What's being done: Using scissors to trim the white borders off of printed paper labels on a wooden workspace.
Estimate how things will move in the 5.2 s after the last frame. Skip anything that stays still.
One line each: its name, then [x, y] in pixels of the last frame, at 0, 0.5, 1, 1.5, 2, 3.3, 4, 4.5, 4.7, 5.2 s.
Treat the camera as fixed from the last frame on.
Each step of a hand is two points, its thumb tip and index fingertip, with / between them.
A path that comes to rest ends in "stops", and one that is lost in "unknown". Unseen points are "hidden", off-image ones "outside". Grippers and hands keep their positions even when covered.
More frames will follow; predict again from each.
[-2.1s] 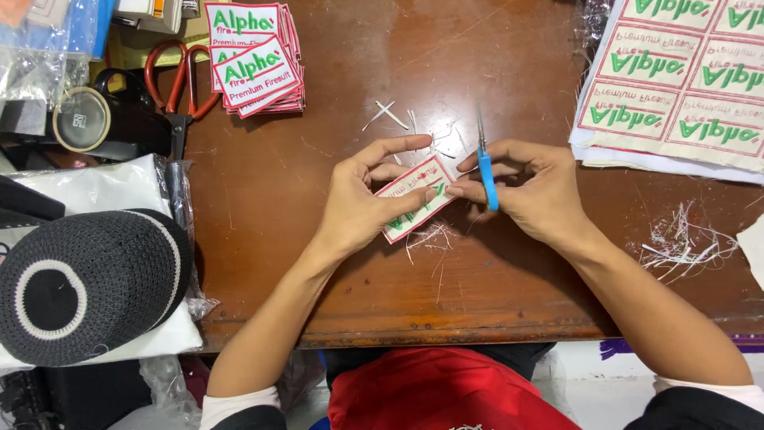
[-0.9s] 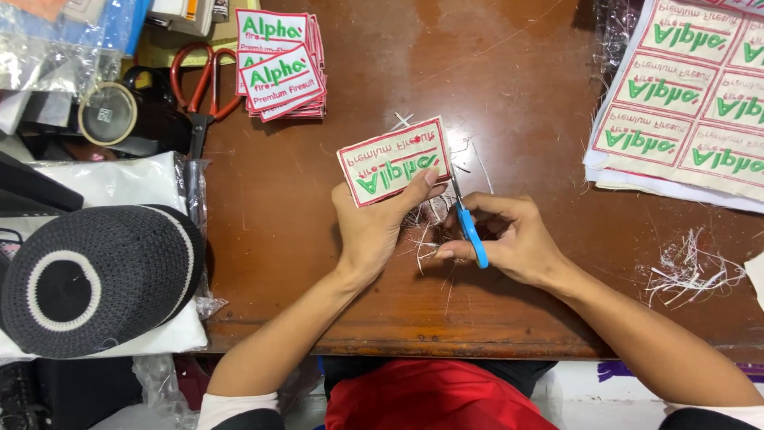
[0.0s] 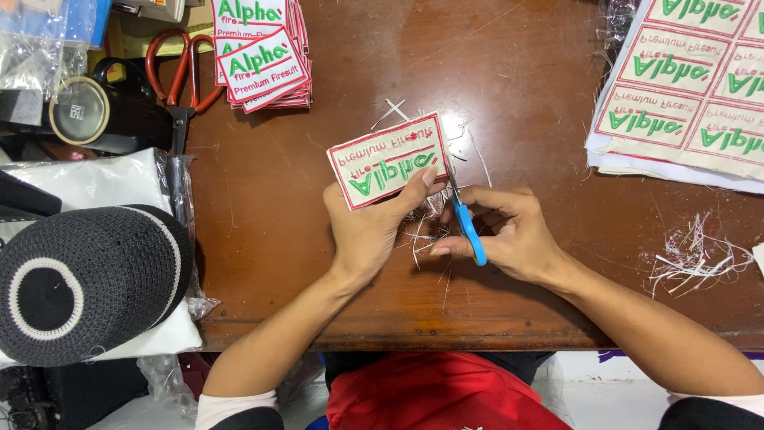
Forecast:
red-bordered Alpha label: [389, 161] [389, 163] [386, 165] [388, 167] [389, 169] [387, 172] [392, 176] [397, 177] [406, 164] [384, 200]
left hand: [439, 175]/[421, 156] [438, 182]/[417, 154] [437, 185]/[411, 151] [438, 185]/[417, 155] [437, 186]/[413, 154] [430, 185]/[408, 152] [446, 189]/[428, 162] [449, 183]/[434, 167] [406, 180]/[412, 176] [410, 194]/[408, 180]
right hand: [432, 247]/[440, 219] [432, 246]/[443, 222] [431, 244]/[444, 224] [430, 242]/[446, 224] [432, 242]/[446, 224] [426, 241]/[442, 229] [431, 245]/[446, 229] [433, 238]/[449, 226] [442, 232]/[455, 218] [427, 258]/[440, 238]

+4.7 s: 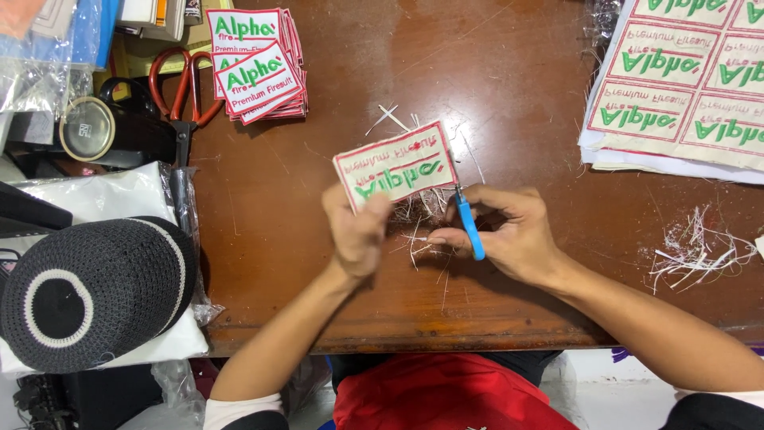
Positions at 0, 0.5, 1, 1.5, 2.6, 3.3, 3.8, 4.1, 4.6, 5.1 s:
red-bordered Alpha label: [395, 167] [374, 203] [377, 212] [375, 211] [382, 219] [384, 214] [384, 224] [384, 223] [385, 225] [391, 220]
small blue-handled scissors: [463, 208] [441, 221] [442, 225] [441, 224] [442, 228] [444, 224] stops
left hand: [396, 183]/[402, 179] [399, 197]/[397, 183] [403, 198]/[405, 190] [402, 199]/[404, 191] [408, 208]/[410, 200] [405, 194]/[404, 185] [409, 196]/[411, 188] [410, 197]/[411, 187] [411, 201]/[415, 192] [412, 195]/[409, 180]
right hand: [433, 233]/[446, 219] [420, 259]/[432, 239] [425, 262]/[434, 242] [418, 257]/[432, 241] [419, 262]/[432, 243] [420, 255]/[435, 237] [418, 260]/[433, 241] [421, 257]/[434, 241] stops

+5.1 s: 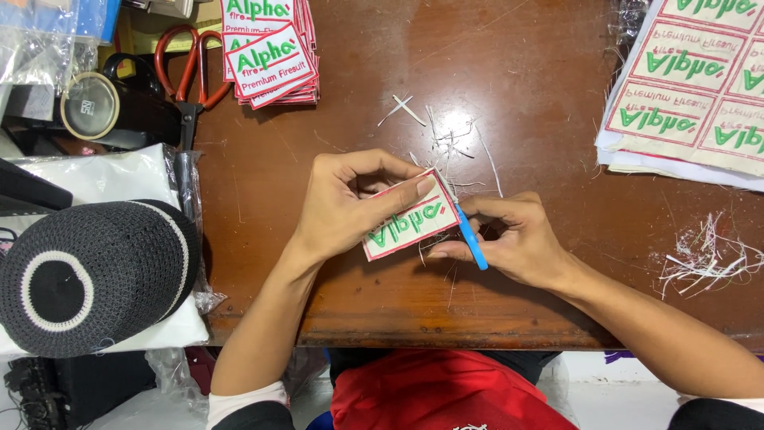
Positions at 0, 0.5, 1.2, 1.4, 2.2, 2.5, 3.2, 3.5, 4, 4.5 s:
red-bordered Alpha label: [407, 214] [407, 222] [409, 226] [410, 226] [413, 212] [426, 209] [433, 205] [426, 196] [419, 175] [393, 137]
small blue-handled scissors: [463, 220] [461, 223] [463, 223] [463, 224] [517, 161] [515, 180] [497, 184] [513, 168] [491, 177] [479, 193]
left hand: [430, 189]/[427, 173] [428, 196]/[428, 187] [432, 200]/[430, 189] [431, 201]/[432, 192] [433, 186]/[433, 174] [443, 187]/[445, 178] [427, 164]/[443, 168] [439, 192]/[441, 162] [444, 194]/[431, 114] [440, 176]/[429, 163]
right hand: [435, 249]/[450, 234] [432, 255]/[448, 237] [430, 252]/[444, 234] [430, 258]/[443, 236] [474, 176]/[486, 181] [467, 193]/[482, 178] [462, 198]/[477, 182] [471, 183]/[485, 170] [456, 204]/[471, 183] [448, 232]/[462, 212]

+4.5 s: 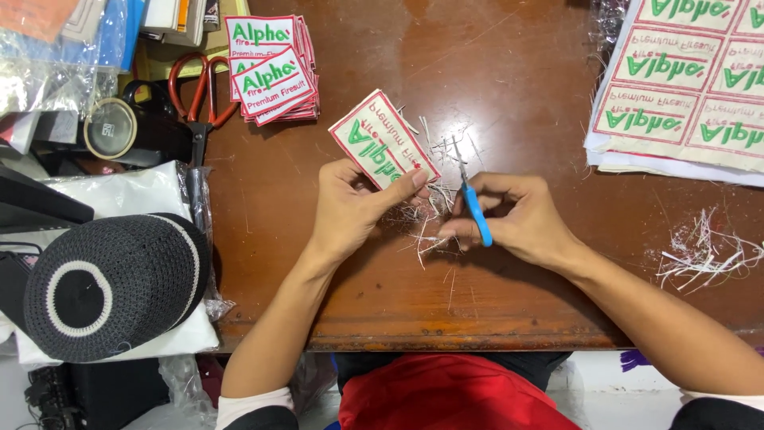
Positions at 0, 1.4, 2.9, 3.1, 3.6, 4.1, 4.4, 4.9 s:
small blue-handled scissors: [469, 196] [459, 214] [458, 215] [457, 214] [458, 215] [458, 215] [457, 215] [469, 211]
right hand: [441, 233]/[454, 215] [438, 253]/[444, 229] [434, 244]/[450, 230] [434, 254]/[447, 232] [429, 255]/[442, 228] [430, 254]/[444, 229] [429, 251]/[443, 228] [438, 248]/[456, 230]

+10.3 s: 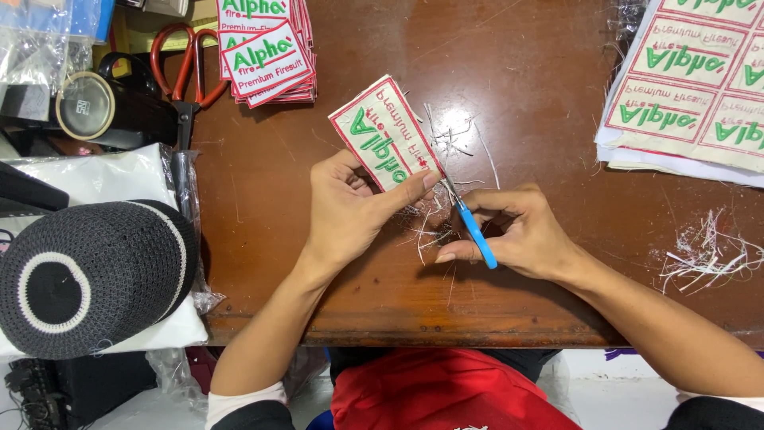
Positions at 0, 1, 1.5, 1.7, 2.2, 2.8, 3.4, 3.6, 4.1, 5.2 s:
right hand: [434, 255]/[449, 233] [439, 254]/[458, 236] [435, 251]/[456, 237] [438, 247]/[461, 240] [453, 236]/[462, 216] [451, 253]/[459, 230] [445, 245]/[463, 230] stops

